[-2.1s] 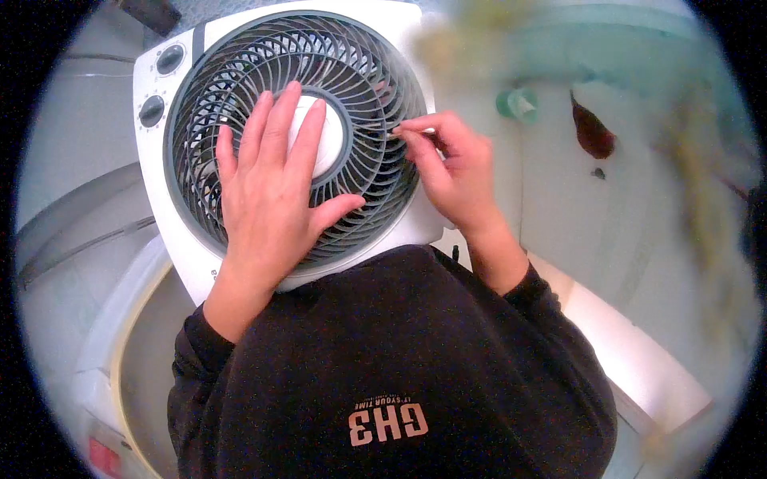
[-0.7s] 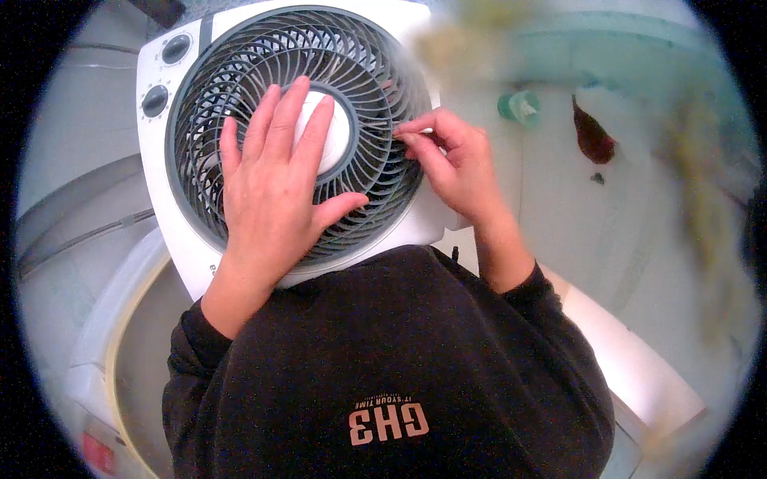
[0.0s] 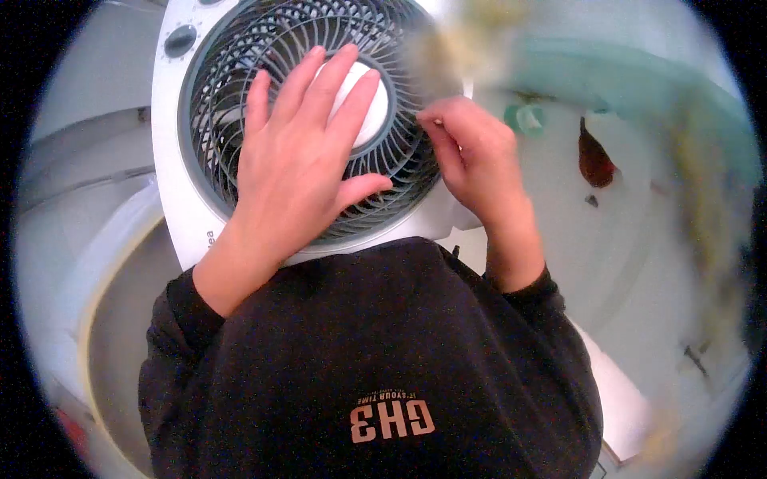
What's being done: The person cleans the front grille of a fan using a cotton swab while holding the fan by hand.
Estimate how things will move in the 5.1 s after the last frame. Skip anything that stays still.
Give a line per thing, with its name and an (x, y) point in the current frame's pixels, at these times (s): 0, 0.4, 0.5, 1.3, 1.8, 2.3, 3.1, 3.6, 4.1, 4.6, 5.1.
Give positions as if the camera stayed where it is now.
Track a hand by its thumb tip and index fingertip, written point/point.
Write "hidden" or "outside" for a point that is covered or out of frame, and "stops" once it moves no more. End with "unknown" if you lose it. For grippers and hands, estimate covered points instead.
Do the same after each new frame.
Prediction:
white box fan with gray grille: (336, 105) (329, 114) (327, 114) (331, 113) (333, 111) (336, 115) (340, 120) (361, 122) (350, 115) stops
cotton swab: (427, 119) (426, 129) (431, 129) (429, 141) (457, 126) (420, 130) (451, 143) (484, 158) (455, 144) (469, 132) (457, 140)
right hand: (434, 128)/(429, 119) (431, 132)/(424, 125) (438, 133)/(431, 125) (436, 148)/(428, 138) (463, 131)/(459, 121) (436, 134)/(429, 127) (455, 145)/(451, 137) (489, 162)/(483, 152) (462, 144)/(462, 136) (472, 134)/(470, 128) (460, 143)/(459, 135)

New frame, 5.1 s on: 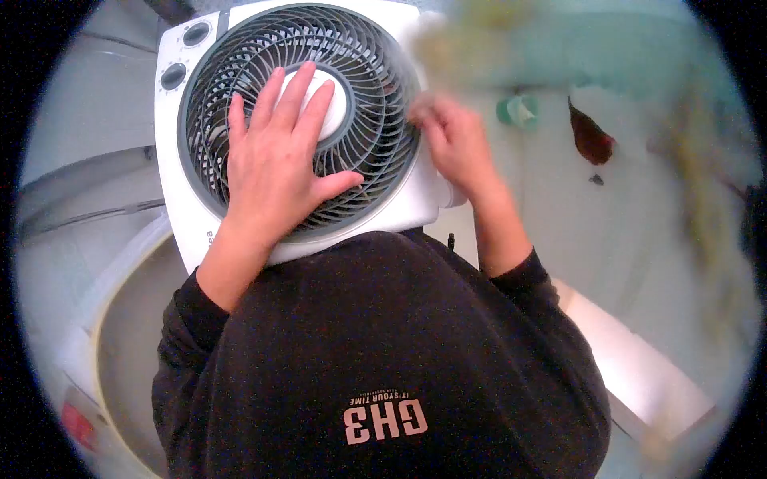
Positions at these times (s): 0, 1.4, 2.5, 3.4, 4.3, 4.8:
cotton swab: (416, 114) (432, 91) (423, 93) (425, 95) (433, 93) (430, 101)
right hand: (420, 115)/(416, 108) (438, 86)/(439, 81) (416, 94)/(425, 94) (419, 96)/(430, 95) (424, 92)/(430, 96) (423, 100)/(427, 103)

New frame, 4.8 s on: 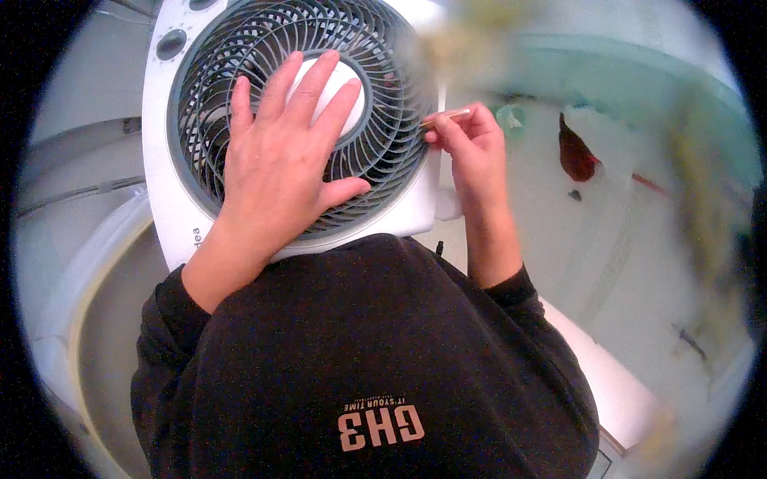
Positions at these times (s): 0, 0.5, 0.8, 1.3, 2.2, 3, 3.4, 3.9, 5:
cotton swab: (445, 116) (448, 112) (423, 121) (426, 110) (447, 104) (445, 85) (421, 89) (435, 85) (427, 87)
right hand: (438, 114)/(442, 117) (445, 112)/(448, 107) (425, 122)/(425, 116) (423, 110)/(427, 106) (445, 100)/(449, 99) (442, 80)/(447, 80) (427, 83)/(434, 82) (431, 82)/(439, 81) (431, 76)/(439, 74)

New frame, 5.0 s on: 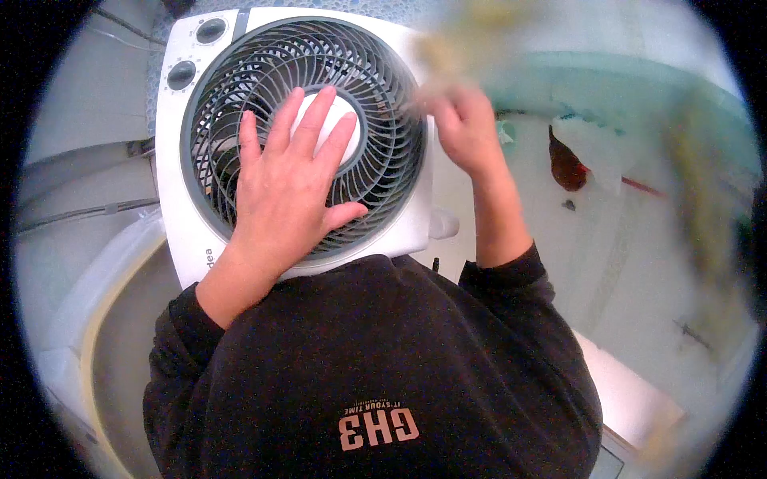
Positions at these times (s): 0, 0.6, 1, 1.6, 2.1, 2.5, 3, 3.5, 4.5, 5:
cotton swab: (422, 103) (411, 92) (409, 95) (405, 97) (412, 81) (403, 86) (406, 79) (416, 78) (400, 66) (419, 65)
right hand: (425, 91)/(433, 89) (423, 84)/(431, 81) (413, 88)/(419, 83) (413, 85)/(420, 81) (419, 70)/(428, 68) (406, 78)/(412, 71) (409, 73)/(414, 68) (413, 66)/(423, 63) (408, 68)/(409, 64) (417, 67)/(420, 64)

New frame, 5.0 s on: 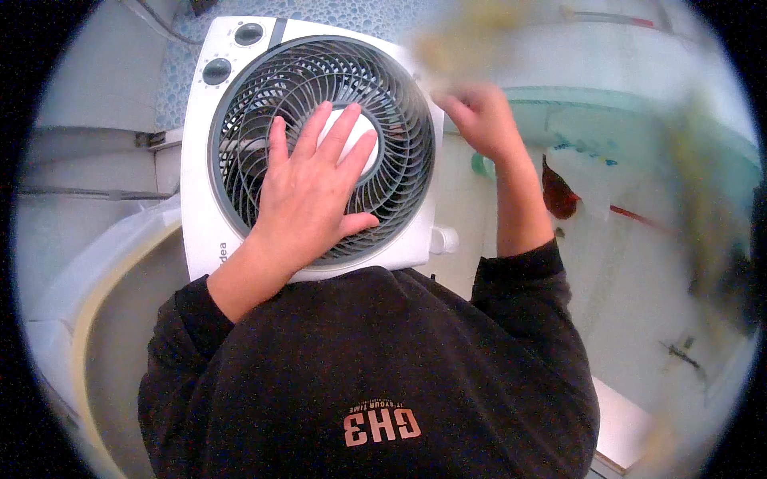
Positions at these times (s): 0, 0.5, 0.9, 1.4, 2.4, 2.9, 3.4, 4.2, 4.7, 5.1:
cotton swab: (436, 97) (428, 97) (431, 99) (438, 99) (405, 101) (414, 97) (420, 100) (445, 162) (415, 173) (414, 191)
left hand: (362, 216)/(371, 136) (362, 215)/(370, 136) (362, 216)/(371, 136) (359, 215)/(370, 134) (362, 214)/(370, 138) (363, 213)/(370, 137) (363, 214)/(372, 137) (358, 191)/(366, 129) (284, 234)/(288, 178) (304, 239)/(288, 186)
right hand: (434, 99)/(437, 96) (411, 92)/(422, 96) (415, 93)/(427, 97) (421, 99)/(431, 100) (409, 90)/(418, 89) (418, 86)/(422, 83) (412, 93)/(425, 93) (454, 155)/(456, 156) (417, 166)/(421, 166) (407, 189)/(410, 187)

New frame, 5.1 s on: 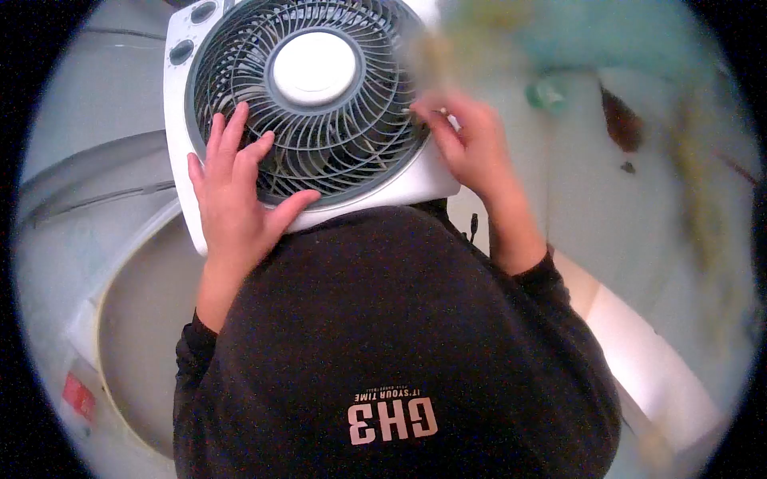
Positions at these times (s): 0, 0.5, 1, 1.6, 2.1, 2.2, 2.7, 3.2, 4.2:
white box fan with gray grille: (313, 79) (320, 75) (326, 72) (352, 52) (360, 57) (359, 58) hidden hidden (384, 68)
cotton swab: (431, 114) (379, 132) (368, 150) (394, 152) (430, 118) (419, 123) (404, 128) (424, 137) (399, 134)
left hand: (305, 190)/(269, 135) (314, 192)/(272, 134) (317, 192)/(277, 136) (337, 201)/(295, 122) (340, 205)/(297, 129) (339, 200)/(299, 132) unknown
right hand: (421, 112)/(424, 109) (379, 134)/(373, 127) (376, 140)/(369, 135) (390, 146)/(386, 137) (430, 112)/(443, 109) (424, 114)/(439, 110) (399, 123)/(397, 116) (414, 135)/(409, 125) (410, 143)/(410, 131)

